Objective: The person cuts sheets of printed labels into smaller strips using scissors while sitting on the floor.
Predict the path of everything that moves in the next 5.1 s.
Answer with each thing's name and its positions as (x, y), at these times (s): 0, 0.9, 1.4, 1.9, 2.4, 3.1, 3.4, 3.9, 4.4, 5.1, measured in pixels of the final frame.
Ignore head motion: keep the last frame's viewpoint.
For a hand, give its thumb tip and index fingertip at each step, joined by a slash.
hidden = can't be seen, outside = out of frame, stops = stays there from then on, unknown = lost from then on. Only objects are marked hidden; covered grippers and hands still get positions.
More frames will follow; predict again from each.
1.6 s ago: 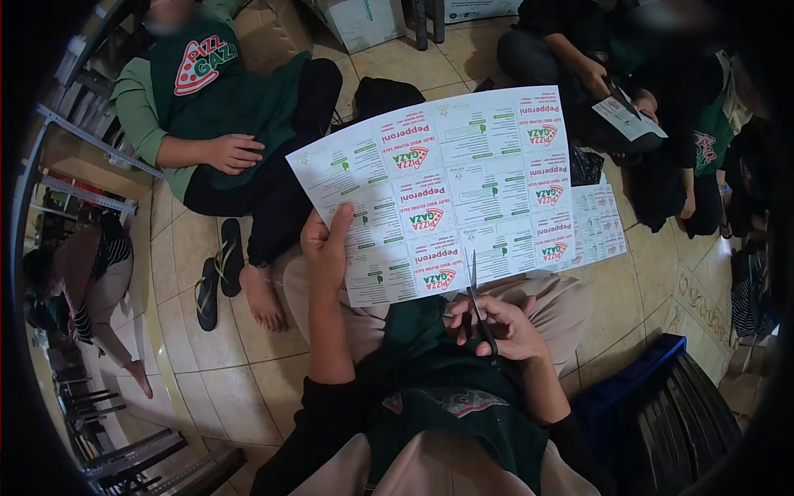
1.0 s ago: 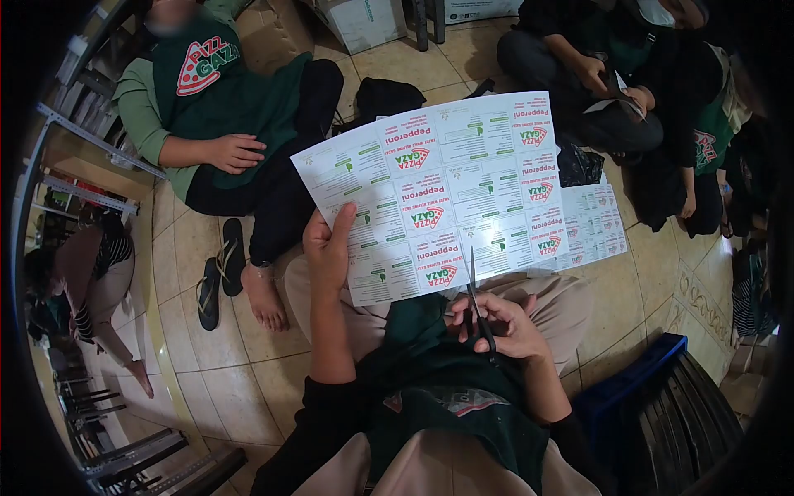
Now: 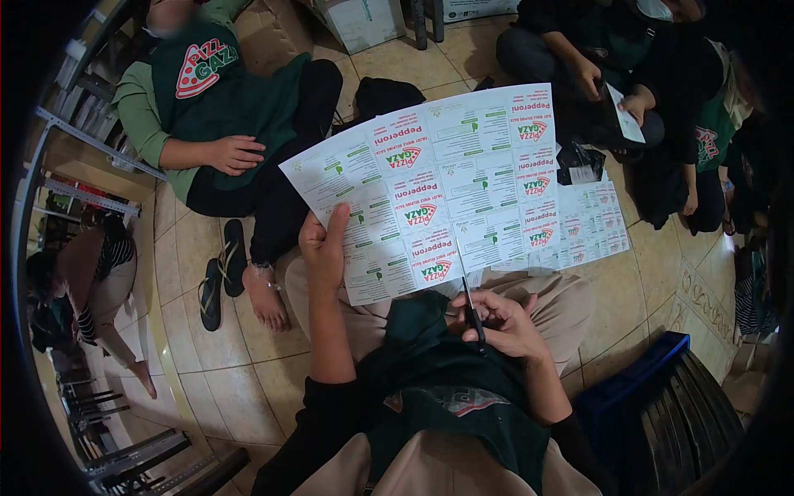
black-handled scissors: (473, 312) (476, 317) (477, 312) (483, 313) (486, 307) (490, 298) (495, 287) stops
printed pizza label sheet: (424, 196) (432, 201) (436, 204) (442, 213) (440, 217) (434, 229) (429, 236) (431, 242) (431, 242) (435, 250)
right hand: (464, 338)/(456, 302) (465, 329)/(466, 294) (467, 327)/(474, 265) (470, 323)/(467, 277) (476, 320)/(477, 262) (480, 314)/(476, 273) (495, 323)/(478, 279) (476, 305)/(477, 265) stops

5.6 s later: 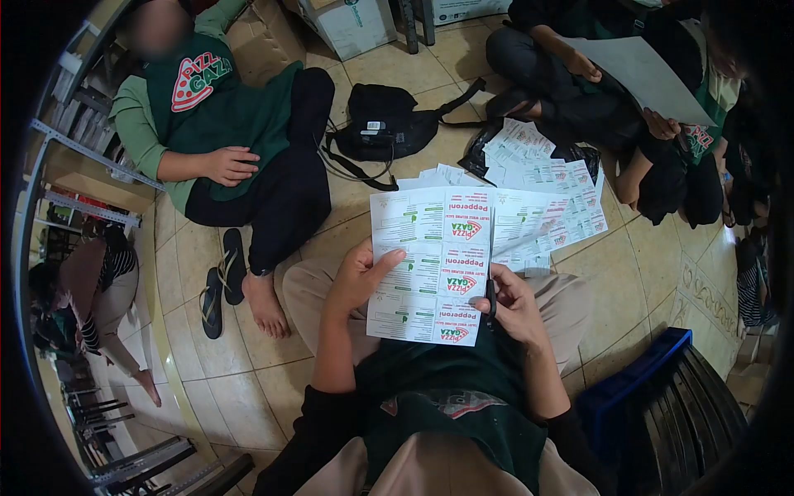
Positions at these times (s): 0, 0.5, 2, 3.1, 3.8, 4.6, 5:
black-handled scissors: (491, 291) (494, 287) (459, 237) (497, 257) (478, 253) (506, 265) (484, 319)
printed pizza label sheet: (431, 265) (434, 275) (418, 253) (344, 331) (329, 323) stops
printed pizza label strip: hidden (529, 235) (486, 229) (462, 236) (441, 201) (431, 223) (429, 213)
left hand: (400, 254)/(405, 245) (405, 261)/(410, 251) (399, 242)/(401, 236) (314, 323)/(290, 273) (403, 236)/(420, 228) (386, 227)/(386, 218) (385, 224)/(387, 214)
right hand: (473, 303)/(474, 267) (477, 298)/(477, 264) (451, 242)/(446, 236) (494, 250)/(486, 249) (481, 254)/(467, 229) (505, 273)/(490, 253) (481, 348)/(474, 311)

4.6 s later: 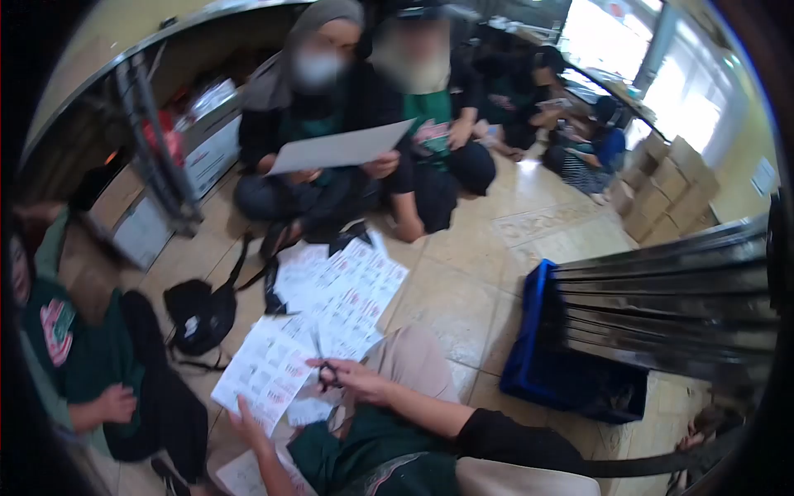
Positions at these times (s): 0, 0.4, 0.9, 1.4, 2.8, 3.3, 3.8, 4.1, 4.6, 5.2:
black-handled scissors: (325, 368) (342, 412) (319, 402) (319, 404) (327, 405) (328, 404) stops
printed pizza label strip: (264, 374) (253, 370) (261, 375) hidden (263, 376) (271, 376) (271, 377) (271, 377) (276, 380) (280, 382)
right hand: (325, 375)/(311, 368) (357, 431)/(333, 412) (332, 424)/(311, 403) (331, 425)/(311, 406) (332, 421)/(314, 402) (331, 418)/(314, 400) (329, 416)/(314, 397) (327, 411)/(320, 389) (325, 412)/(311, 388) (325, 409)/(312, 388)

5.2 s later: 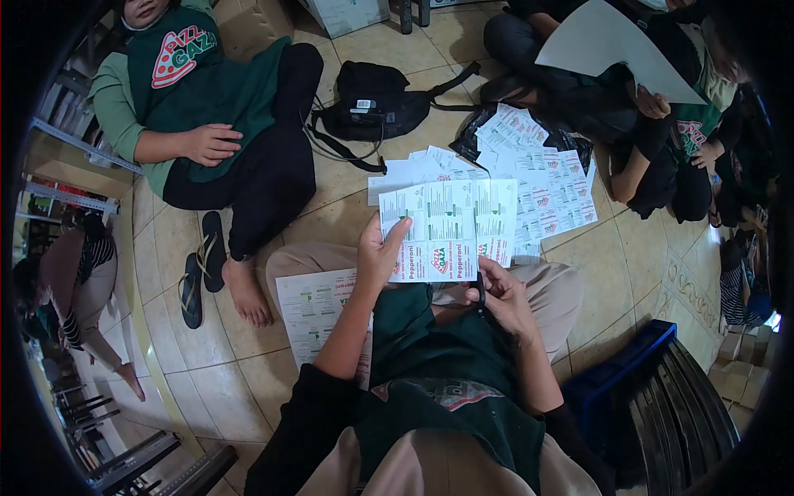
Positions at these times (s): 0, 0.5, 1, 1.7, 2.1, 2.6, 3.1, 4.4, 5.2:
black-handled scissors: (480, 284) (484, 273) (488, 266) (461, 299) (441, 297) stops
printed pizza label strip: (444, 229) (443, 242) (441, 249) (411, 218) (412, 220) (413, 222) stops
left hand: (406, 222)/(407, 213) (415, 229)/(415, 219) (421, 234)/(422, 222) (388, 214)/(389, 208) (390, 215)/(390, 208) (390, 216)/(389, 209) (391, 216)/(390, 208) (401, 219)/(400, 211) (399, 218)/(399, 210)
right hand: (469, 293)/(470, 259) (471, 284)/(472, 251) (474, 275)/(476, 245) (460, 320)/(451, 296) (442, 322)/(428, 294) (438, 318)/(425, 291) (438, 318)/(424, 292) (438, 308)/(430, 279) (439, 302)/(441, 258)

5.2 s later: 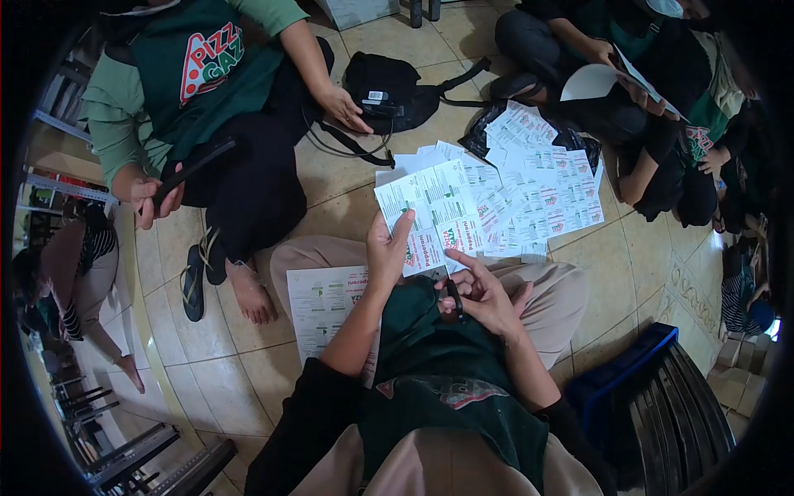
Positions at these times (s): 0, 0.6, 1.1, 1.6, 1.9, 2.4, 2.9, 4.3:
black-handled scissors: (452, 289) (456, 287) (460, 280) (460, 278) (465, 273) (464, 271) (466, 267) (466, 261)
printed pizza label strip: (429, 217) (439, 228) (435, 238) (435, 241) (440, 250) (441, 247) (443, 251) (444, 253)
left hand: (409, 214)/(409, 205) (424, 221)/(425, 213) (434, 230)/(435, 218) (438, 233)/(439, 223) (445, 242)/(447, 230) (448, 240)/(446, 226) (450, 246)/(445, 229) (450, 248)/(445, 232)
right hand: (449, 299)/(452, 255) (452, 298)/(448, 266) (454, 291)/(453, 254) (454, 287)/(451, 257) (457, 279)/(455, 251) (459, 277)/(457, 252) (460, 272)/(459, 249) (464, 269)/(462, 249)

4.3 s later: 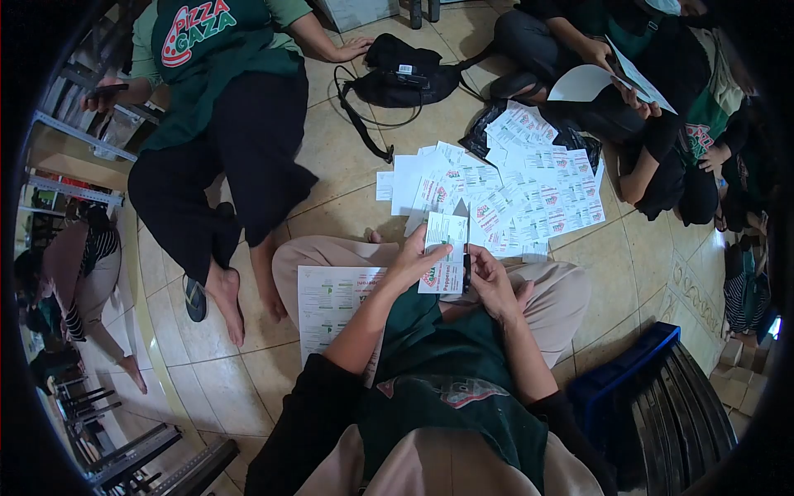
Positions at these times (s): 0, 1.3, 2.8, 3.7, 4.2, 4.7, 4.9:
black-handled scissors: (466, 260) (476, 249) (515, 231) (468, 281) stops
printed pizza label sheet: (335, 309) (335, 309) (435, 219) (424, 193) stops
left hand: (450, 248)/(445, 232) (443, 245)/(425, 214) (393, 222)/(396, 214) (371, 208)/(372, 202) stops
right hand: (464, 269)/(462, 248) (464, 273)/(464, 241) (507, 253)/(503, 218) (464, 313)/(450, 273) (465, 310)/(453, 271) stops

